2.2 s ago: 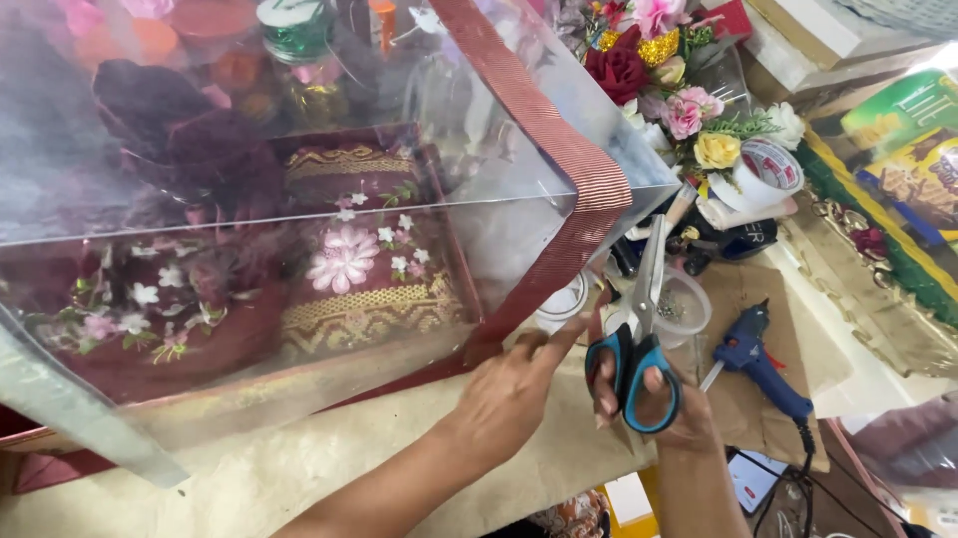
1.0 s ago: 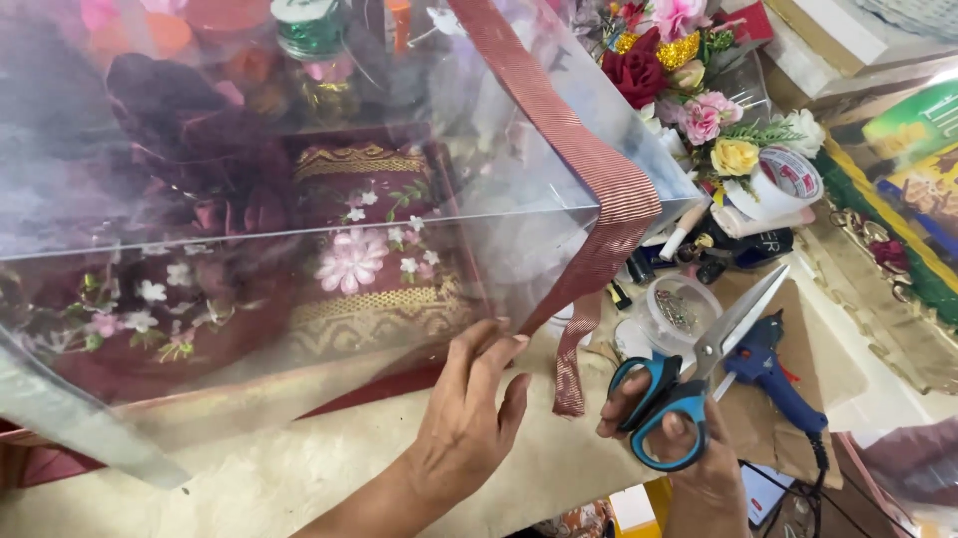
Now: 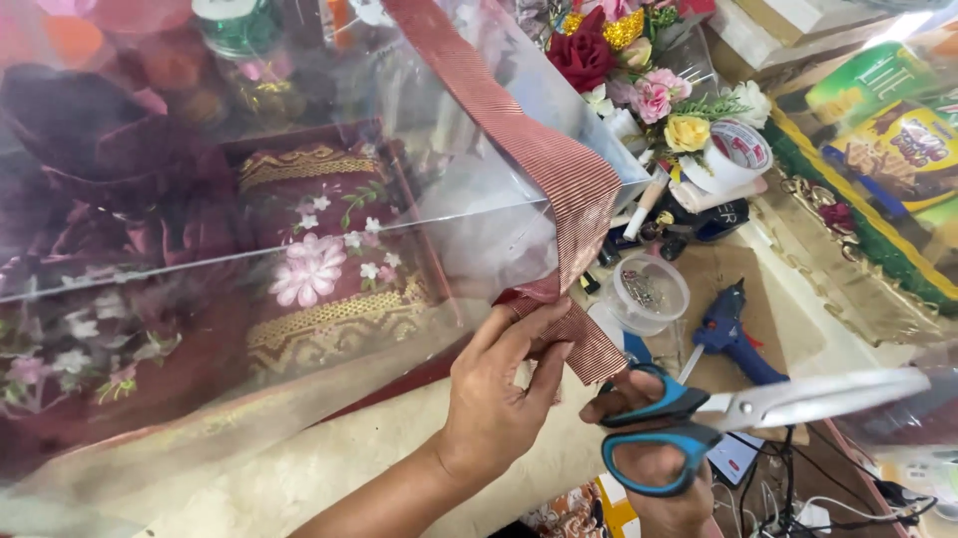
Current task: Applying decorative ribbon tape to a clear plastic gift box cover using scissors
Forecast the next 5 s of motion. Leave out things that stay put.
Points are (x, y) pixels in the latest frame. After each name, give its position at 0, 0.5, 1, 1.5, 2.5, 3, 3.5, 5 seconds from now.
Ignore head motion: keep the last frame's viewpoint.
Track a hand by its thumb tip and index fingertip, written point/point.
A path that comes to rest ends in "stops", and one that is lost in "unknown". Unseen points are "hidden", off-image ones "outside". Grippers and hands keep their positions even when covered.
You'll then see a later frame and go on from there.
blue and black scissors: (718, 414) (698, 398) (735, 391) (623, 410) (617, 417) (621, 418) (624, 417) (614, 406)
left hand: (563, 342)/(565, 303) (596, 412)/(590, 386) (608, 355)/(602, 362) (586, 348)/(586, 353) (583, 347)/(584, 366) (580, 348)/(565, 376) (580, 348)/(568, 375) (582, 364)/(591, 372)
right hand: (664, 458)/(628, 376) (650, 431)/(632, 369) (689, 416)/(657, 365) (618, 461)/(588, 446) (598, 461)/(599, 457) (617, 470)/(612, 457) (618, 469)/(618, 461) (597, 451)/(605, 449)

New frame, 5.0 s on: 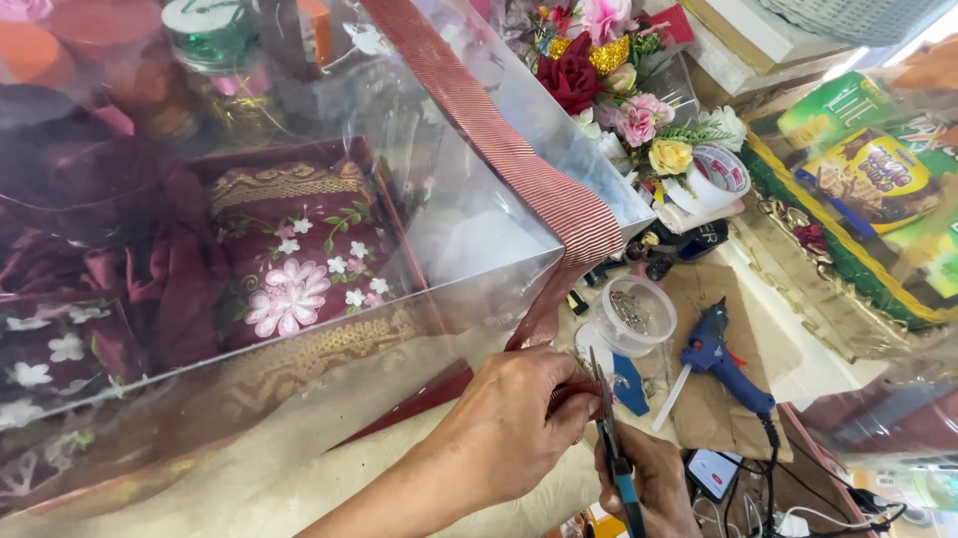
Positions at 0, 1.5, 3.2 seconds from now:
blue and black scissors: (611, 433) (635, 412) (551, 373)
left hand: (584, 396)/(591, 403) (586, 407)/(586, 415) outside/(429, 501)
right hand: (595, 482)/(602, 478) (609, 450)/(602, 445) (627, 509)/(596, 498)

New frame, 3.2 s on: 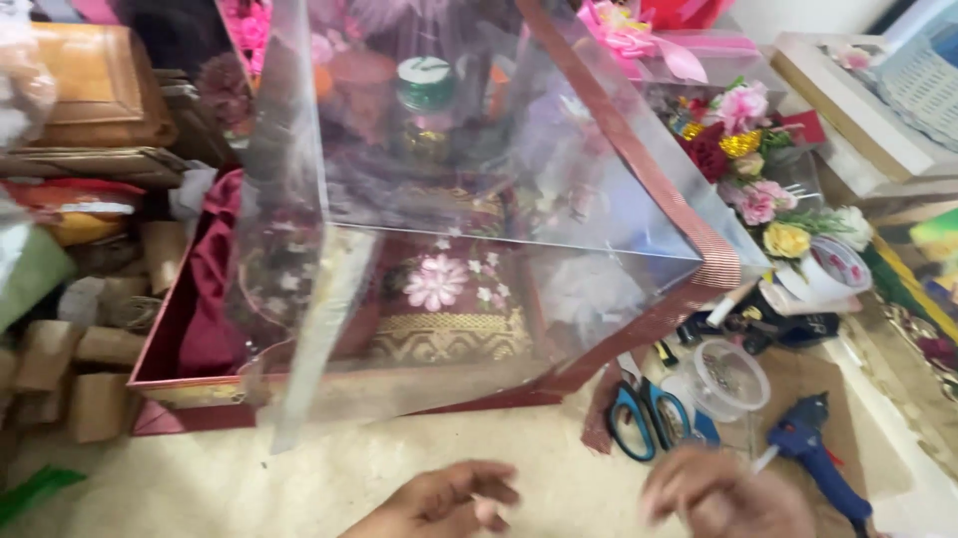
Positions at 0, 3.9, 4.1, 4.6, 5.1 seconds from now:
clear plastic gift box cover: (486, 217) (445, 101) (429, 85) (422, 123) (405, 146)
maroon striped ribbon: (716, 263) (612, 121) (630, 121) (613, 143) (611, 173)
left hand: (490, 503)/(512, 477) (153, 283)/(219, 266) (132, 274)/(189, 221) (170, 330)/(230, 304) (209, 364)/(264, 348)

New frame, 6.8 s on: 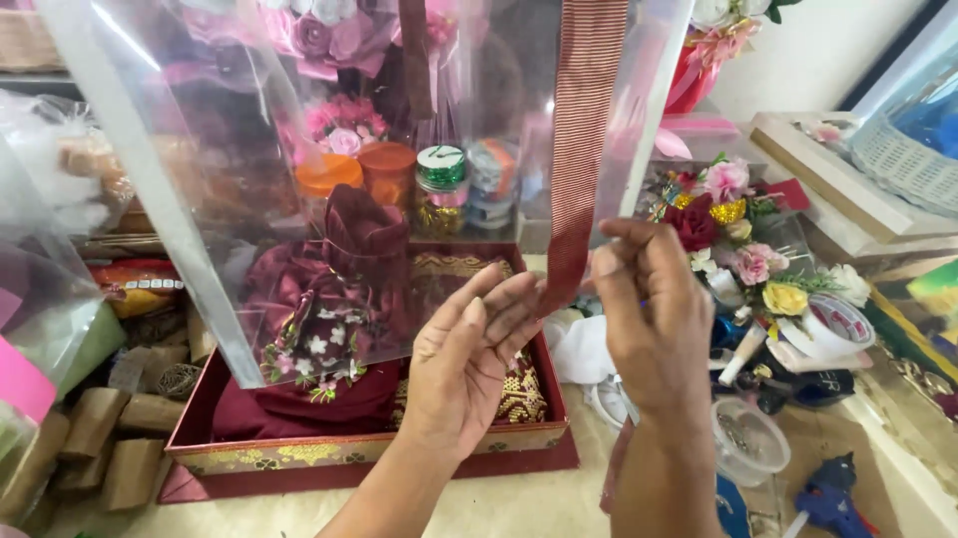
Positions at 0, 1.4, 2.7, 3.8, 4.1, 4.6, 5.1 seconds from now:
clear plastic gift box cover: (389, 157) (378, 141) (370, 171) (374, 182) (372, 187) (372, 190) (363, 175)
maroon striped ribbon: (579, 149) (558, 178) (544, 154) (537, 170) (538, 174) (533, 184) (525, 167)
left hand: (479, 308)/(499, 270) (465, 285)/(502, 266) (514, 310)/(510, 269) (508, 306)/(512, 287) (507, 306)/(504, 286) (503, 303)/(503, 286) (498, 301)/(493, 282)
right hand: (609, 258)/(600, 234) (581, 350)/(572, 311) (545, 295)/(549, 279) (542, 294)/(552, 310) (542, 294)/(553, 303) (560, 293)/(561, 299) (566, 295)/(558, 292)

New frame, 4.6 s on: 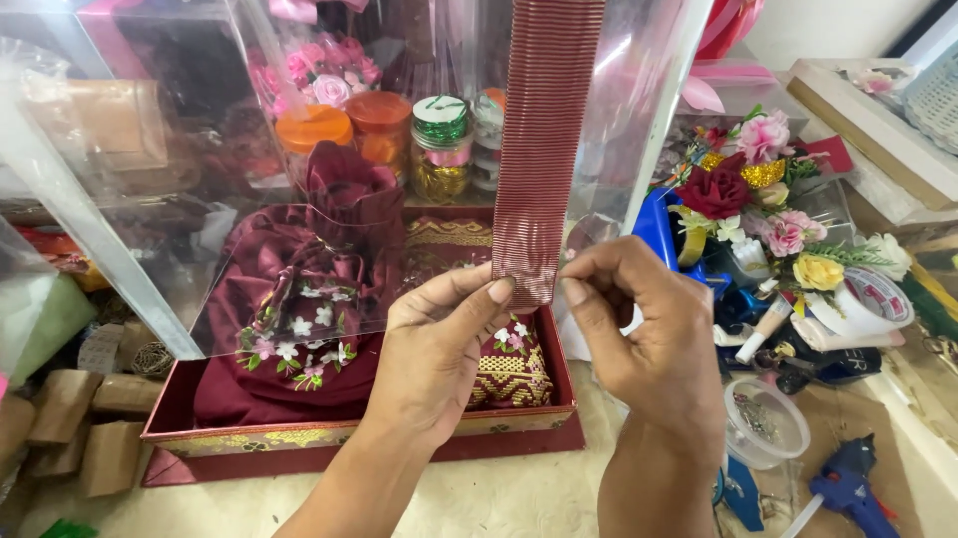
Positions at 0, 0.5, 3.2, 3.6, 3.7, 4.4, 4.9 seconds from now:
clear plastic gift box cover: (344, 157) (333, 137) (404, 81) (383, 109) (365, 119) (329, 134) (332, 140)
maroon striped ribbon: (542, 149) (533, 127) (574, 68) (552, 98) (551, 111) (523, 122) (541, 129)
left hand: (504, 291)/(503, 271) (498, 288)/(492, 265) (533, 283)/(532, 262) (523, 290)/(521, 262) (522, 290)/(519, 266) (510, 283)/(505, 265) (515, 320)/(520, 262)

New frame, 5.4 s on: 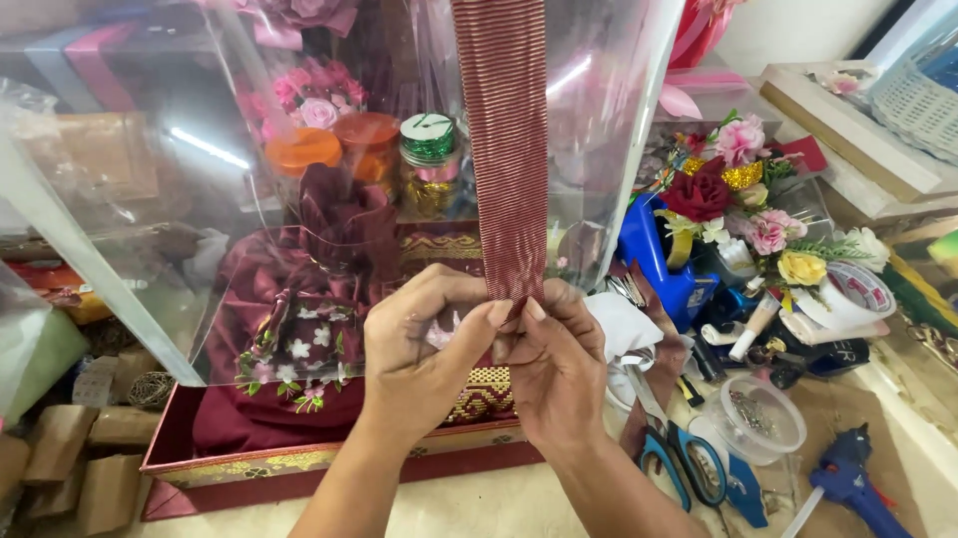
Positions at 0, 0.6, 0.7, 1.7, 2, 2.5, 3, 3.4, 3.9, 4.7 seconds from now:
clear plastic gift box cover: (329, 172) (319, 163) (319, 160) (314, 164) (311, 166) (316, 168) (308, 165) (309, 167) (311, 168) (295, 165)
maroon striped ribbon: (509, 157) (508, 147) (510, 144) (505, 143) (493, 146) (501, 148) (494, 149) (495, 151) (500, 147) (481, 147)
left hand: (503, 305)/(495, 307) (500, 302)/(497, 310) (506, 306)/(497, 310) (497, 298)/(496, 309) (487, 294)/(482, 313) (493, 299)/(488, 312) (483, 295)/(479, 316) (485, 297)/(480, 312) (493, 301)/(488, 318) (475, 291)/(463, 319)
right hand: (530, 310)/(536, 299) (529, 313)/(528, 293) (532, 313)/(528, 293) (520, 320)/(522, 301) (555, 310)/(506, 301) (524, 310)/(516, 306) (545, 314)/(509, 305) (513, 319)/(509, 303) (520, 312)/(507, 297) (512, 327)/(486, 382)

